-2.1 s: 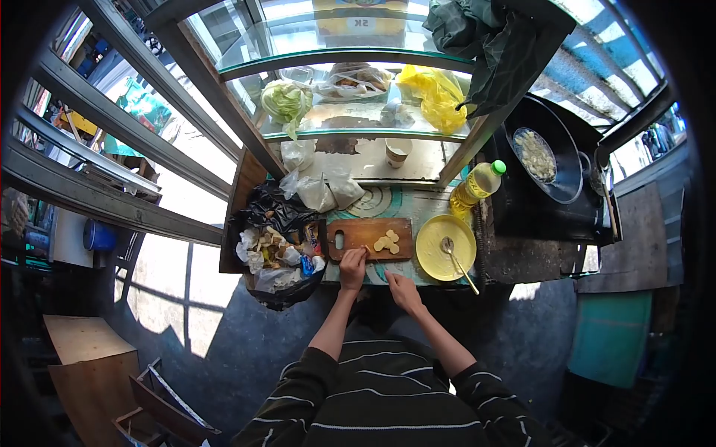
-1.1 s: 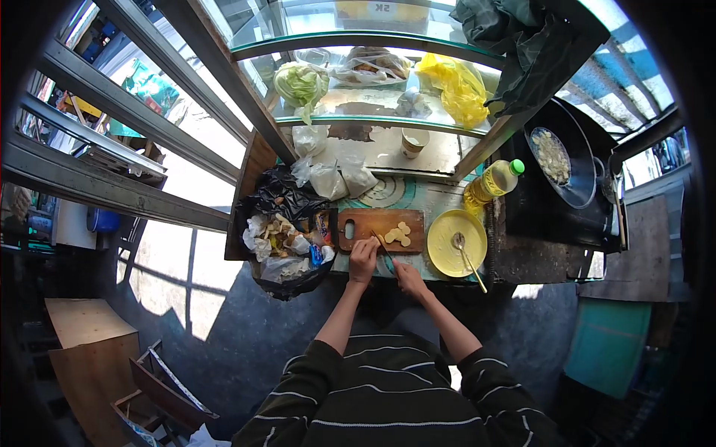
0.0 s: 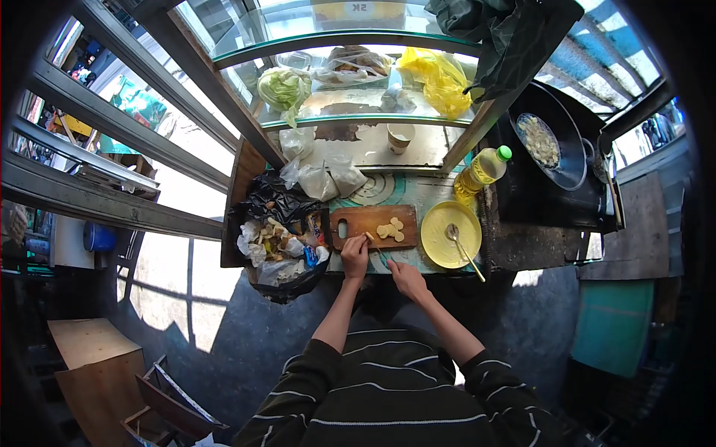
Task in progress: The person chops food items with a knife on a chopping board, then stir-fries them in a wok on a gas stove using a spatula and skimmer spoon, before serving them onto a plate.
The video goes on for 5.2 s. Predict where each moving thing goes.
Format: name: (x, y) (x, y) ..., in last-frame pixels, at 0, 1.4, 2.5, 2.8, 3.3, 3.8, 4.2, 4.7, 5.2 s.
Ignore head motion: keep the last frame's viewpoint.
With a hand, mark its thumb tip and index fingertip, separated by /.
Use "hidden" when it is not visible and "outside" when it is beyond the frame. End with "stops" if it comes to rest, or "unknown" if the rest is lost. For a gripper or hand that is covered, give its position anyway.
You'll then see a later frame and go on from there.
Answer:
kitchen knife: (383, 256) (389, 257) (386, 250) (386, 250) (386, 249) (385, 251) (400, 246) (394, 249) (356, 226)
left hand: (364, 241)/(365, 236) (371, 239)/(368, 232) (370, 236)/(367, 232) (369, 236)/(367, 233) (369, 236)/(367, 233) (376, 237)/(372, 236) (377, 243)/(374, 235) (377, 234)/(375, 223) (358, 239)/(353, 229)
right hand: (389, 260)/(395, 273) (397, 260)/(399, 280) (394, 258)/(400, 273) (393, 257)/(399, 271) (392, 257)/(399, 272) (389, 255)/(398, 270) (407, 247)/(407, 267) (402, 255)/(399, 272) (361, 244)/(363, 232)

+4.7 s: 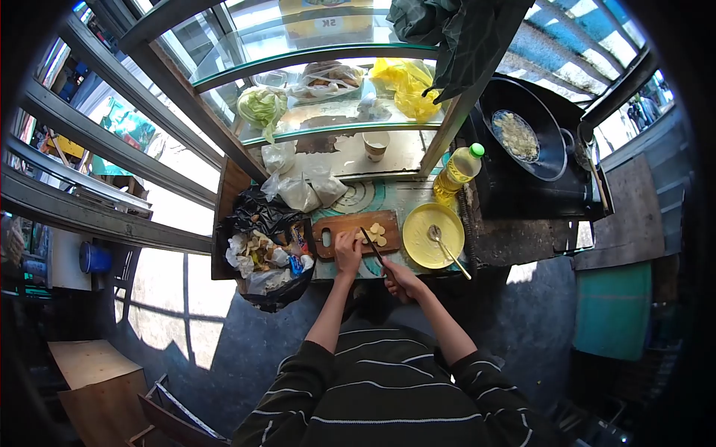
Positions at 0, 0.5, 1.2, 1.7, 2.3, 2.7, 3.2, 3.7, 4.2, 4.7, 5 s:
kitchen knife: (376, 253) (338, 234) (344, 220) (357, 229) stops
pale yellow stick of food: (357, 237) hidden hidden hidden (461, 264) (461, 257) (456, 264) stops
metal spatula with black handle: (593, 167) (593, 167) (593, 167) (593, 167) (608, 146) (583, 149) (560, 153) (587, 147) (551, 157) (578, 149) (586, 140)
batch of frying food slices: (516, 135) (516, 135) (516, 135) (516, 135) (516, 135) (516, 135) (515, 142) (534, 137) (503, 139) (535, 141) (528, 137)
left hand: (359, 239)/(356, 229) (341, 246)/(336, 236) (341, 238)/(337, 224) (439, 257)/(435, 247) (463, 262)/(459, 252) (471, 253)/(468, 243) (459, 264)/(455, 254) (460, 264)/(456, 255) (460, 271)/(457, 262) unknown
right hand: (384, 258)/(383, 275) (344, 250)/(345, 239) (569, 253)/(565, 247) (611, 197)/(602, 200) (625, 183)/(622, 190) (611, 169)/(614, 172) (598, 174)/(598, 173) (617, 170)/(621, 170) (585, 178)/(585, 182) (615, 173)/(616, 170) (613, 164)/(616, 163)

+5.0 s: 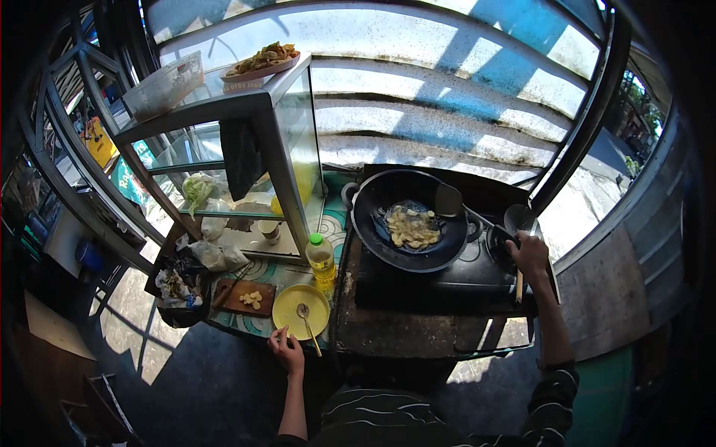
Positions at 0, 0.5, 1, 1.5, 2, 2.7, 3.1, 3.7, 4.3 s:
pale yellow stick of food: (285, 332) (282, 332) (285, 335) (283, 337) (285, 338) (274, 341) stops
metal spatula with black handle: (484, 221) (440, 246) (479, 220) (440, 256) (453, 238) (457, 235) (449, 246) (463, 241) (448, 233)
batch of frying food slices: (412, 227) (395, 234) (413, 226) (396, 233) (408, 236) (401, 231) (401, 235) (410, 227) (402, 233)
left hand: (291, 337)/(286, 328) (291, 339)/(286, 330) (292, 339)/(288, 330) (292, 341)/(287, 332) (292, 342)/(288, 333) (282, 344)/(277, 336) (277, 342)/(273, 334) (281, 344)/(276, 335) (284, 342)/(279, 334)
right hand: (509, 242)/(518, 240) (475, 265)/(481, 266) (506, 246)/(515, 245) (474, 271)/(479, 274) (485, 261)/(494, 260) (484, 259)/(491, 260) (483, 266)/(489, 267) (491, 265)/(500, 266) (482, 255)/(490, 255)

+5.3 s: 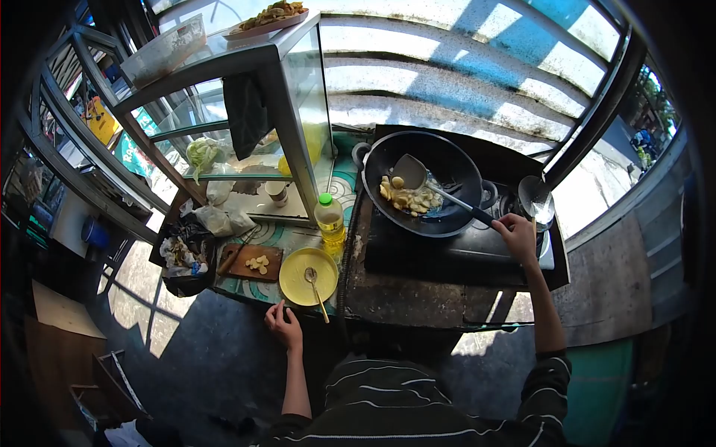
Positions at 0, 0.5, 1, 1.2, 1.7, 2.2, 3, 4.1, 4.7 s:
metal spatula with black handle: (455, 200) (485, 195) (454, 203) (462, 198) (487, 204) (467, 207) (461, 216) (462, 217) (483, 193)
batch of frying food slices: (409, 197) (426, 192) (409, 202) (422, 199) (420, 193) (412, 202) (412, 198) (412, 200) (426, 188)
right hand: (494, 222)/(501, 224) (512, 223)/(521, 223) (495, 224)/(503, 224) (502, 220)/(510, 218) (515, 223)/(525, 226) (505, 232)/(515, 227) (496, 239)/(503, 235) (497, 240)/(503, 239) (503, 226)/(512, 219)

